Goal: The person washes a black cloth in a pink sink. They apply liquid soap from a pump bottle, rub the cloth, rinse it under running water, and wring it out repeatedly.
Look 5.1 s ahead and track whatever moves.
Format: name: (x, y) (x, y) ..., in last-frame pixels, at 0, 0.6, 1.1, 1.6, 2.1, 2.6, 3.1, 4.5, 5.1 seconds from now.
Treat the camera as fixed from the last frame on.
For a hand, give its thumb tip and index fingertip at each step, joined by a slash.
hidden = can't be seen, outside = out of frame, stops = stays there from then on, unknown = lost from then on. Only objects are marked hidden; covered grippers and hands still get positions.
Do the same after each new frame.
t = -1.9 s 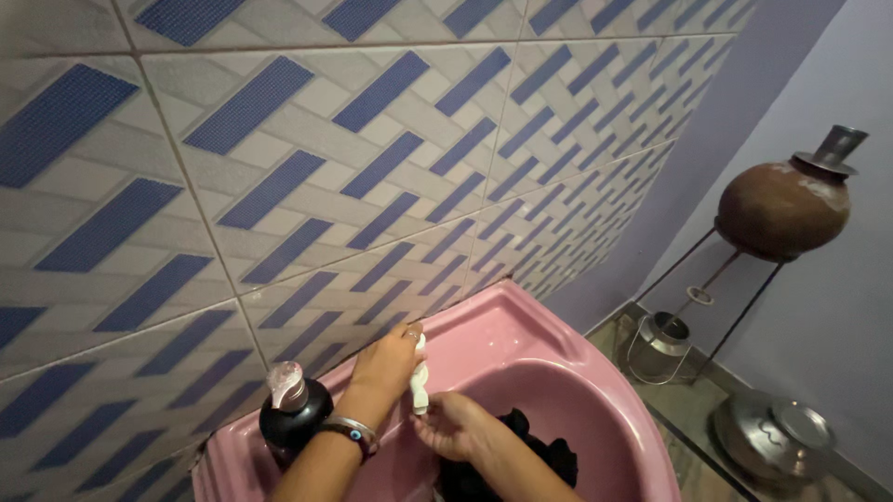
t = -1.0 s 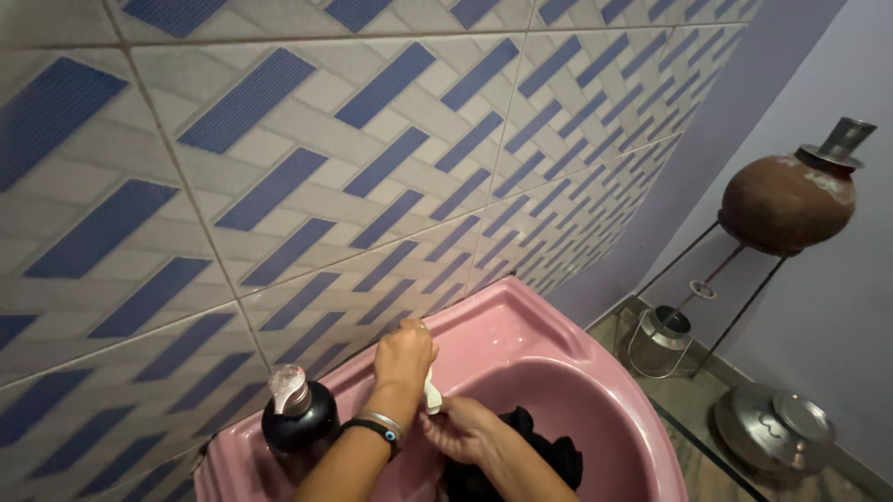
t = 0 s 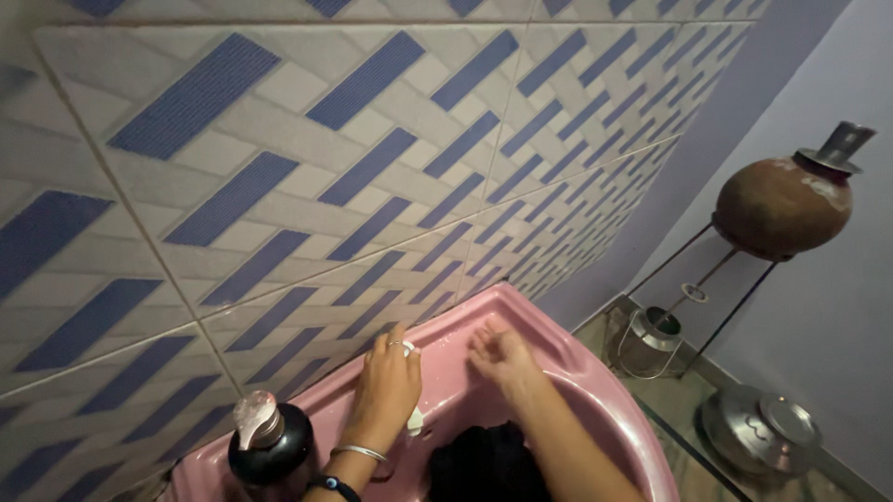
black soap pump bottle: (271, 450) (271, 450) (274, 443) (224, 468) (262, 436) (296, 412) (287, 438) stops
left hand: (415, 351)/(400, 325) (386, 435)/(386, 402) (320, 448)/(215, 423) (272, 487)/(156, 439) (309, 448)/(217, 404) (335, 424)/(254, 385) outside/(255, 485) outside outside
right hand: (489, 340)/(483, 329) (422, 409)/(411, 409) (387, 408)/(380, 413) (296, 408)/(280, 418) (415, 413)/(401, 419) (429, 405)/(419, 403) (320, 468)/(309, 476) (408, 382)/(399, 383) outside

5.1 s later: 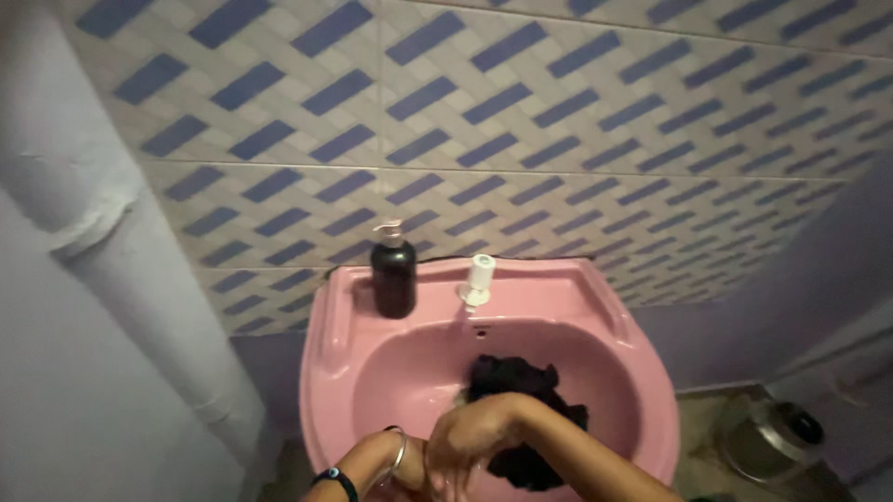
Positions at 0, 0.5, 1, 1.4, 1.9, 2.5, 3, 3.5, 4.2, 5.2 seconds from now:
black cloth: (523, 404) (523, 404) (523, 404) (523, 404) (523, 404) (523, 404) (523, 404) (557, 395) (563, 397) (584, 273)
left hand: (433, 448)/(443, 438) (601, 455)/(618, 458) (472, 344)/(471, 343) (495, 274)/(478, 279) (492, 294)/(490, 281) (565, 354)/(561, 369) (620, 381)/(639, 393) (524, 412)/(519, 376) (522, 394)/(531, 368) (548, 305)/(555, 274)
right hand: (444, 470)/(441, 490) (594, 437)/(596, 445) (500, 345)/(487, 350) (475, 316)/(466, 315) (472, 318)/(467, 319) (535, 371)/(543, 378) (629, 413)/(622, 406) (577, 374)/(563, 357) (598, 344)/(583, 327) (565, 317)/(572, 269)

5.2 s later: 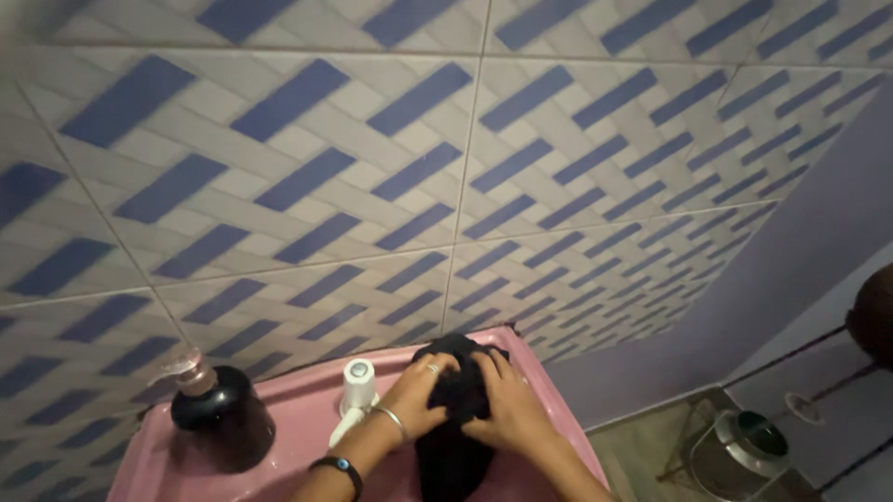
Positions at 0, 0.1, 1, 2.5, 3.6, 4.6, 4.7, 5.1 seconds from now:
black cloth: (456, 411) (456, 414) (499, 351) (428, 393) (532, 408) (497, 437) (509, 458) (530, 479)
left hand: (449, 409)/(454, 368) (447, 420)/(448, 366) (479, 394)/(472, 372) (382, 364)/(388, 346) (419, 385)/(431, 354) (414, 383)/(420, 354) stops
right hand: (473, 422)/(475, 357) (470, 413)/(474, 358) (557, 290)/(554, 263) (399, 441)/(405, 363) (531, 386)/(571, 345) (500, 415)/(526, 349) (512, 433)/(544, 365) (511, 452)/(569, 380)

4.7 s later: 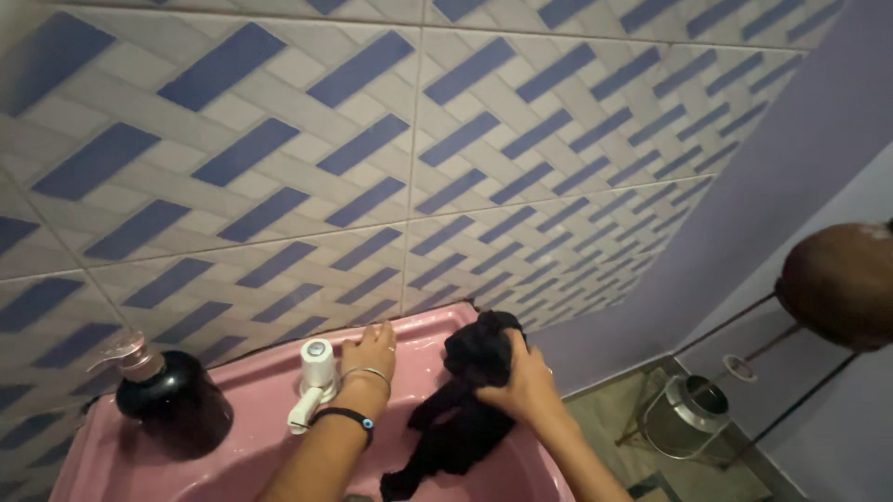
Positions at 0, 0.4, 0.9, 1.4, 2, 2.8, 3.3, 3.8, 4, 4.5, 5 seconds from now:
black cloth: (467, 393) (482, 409) (474, 383) (457, 371) (436, 409) (471, 392) (460, 365) (498, 425) (510, 453) (503, 444) (516, 493)
left hand: (382, 356)/(390, 329) (379, 362)/(391, 329) (381, 364)/(395, 331) (381, 367)/(394, 335) (384, 361)/(395, 334) (378, 366)/(392, 336) (377, 368)/(393, 336) (385, 373)/(398, 350) (399, 386)/(409, 361) (415, 473)/(413, 431) outside/(362, 497)
right hand: (479, 392)/(506, 326) (478, 410)/(529, 337) (466, 370)/(517, 310) (453, 363)/(456, 308) (422, 432)/(412, 378) (474, 392)/(507, 315) (461, 346)/(490, 293) (517, 445)/(544, 380) (522, 486)/(546, 409) (507, 446)/(535, 369) outside/(543, 458)

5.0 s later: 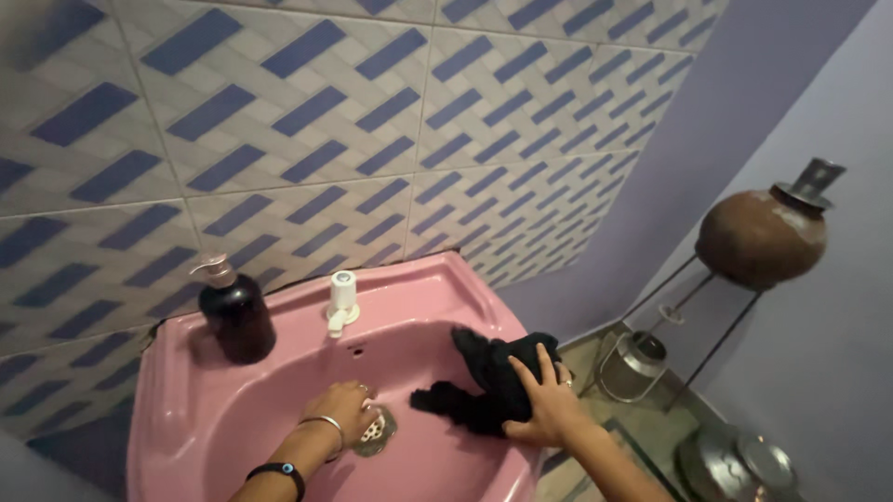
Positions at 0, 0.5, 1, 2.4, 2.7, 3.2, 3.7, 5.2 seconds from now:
black cloth: (494, 385) outside outside outside outside (179, 443) (166, 372) outside
left hand: (373, 413)/(372, 397) (299, 469)/(304, 456) (193, 455)/(198, 439) outside/(316, 477) (174, 486)/(152, 396) (175, 409)/(181, 397) (127, 363)/(135, 359) (185, 447)/(178, 452)
right hand: (510, 431)/(513, 359) outside/(440, 475) outside/(263, 480) outside/(414, 493) outside (138, 470)/(195, 404) (125, 405)/(125, 333) outside

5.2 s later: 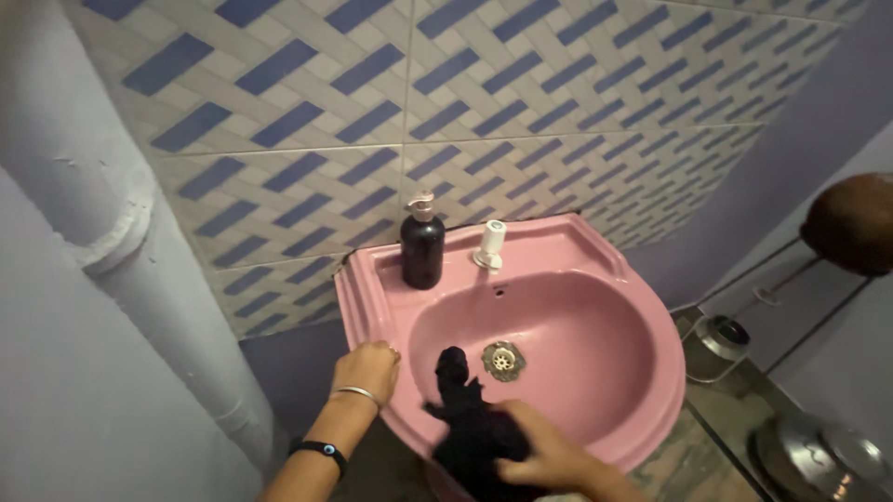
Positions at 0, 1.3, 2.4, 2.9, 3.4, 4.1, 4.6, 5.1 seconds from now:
black cloth: (474, 435) (582, 427) (612, 359) (605, 309) (582, 271) (544, 277) (541, 269) (530, 271)
left hand: (397, 356)/(388, 360) (401, 368)/(402, 374) (537, 356)/(530, 324) (544, 308)/(540, 286) (557, 267)/(555, 249) (492, 247)/(493, 230) (487, 247)/(490, 242) (488, 244)/(490, 243)
right hand: (502, 467)/(493, 410) (622, 465)/(607, 410) (627, 370)/(649, 336) (613, 320)/(636, 284) (574, 265)/(590, 234) (528, 277)/(523, 241) (538, 251)/(568, 221) (521, 271)/(521, 232)

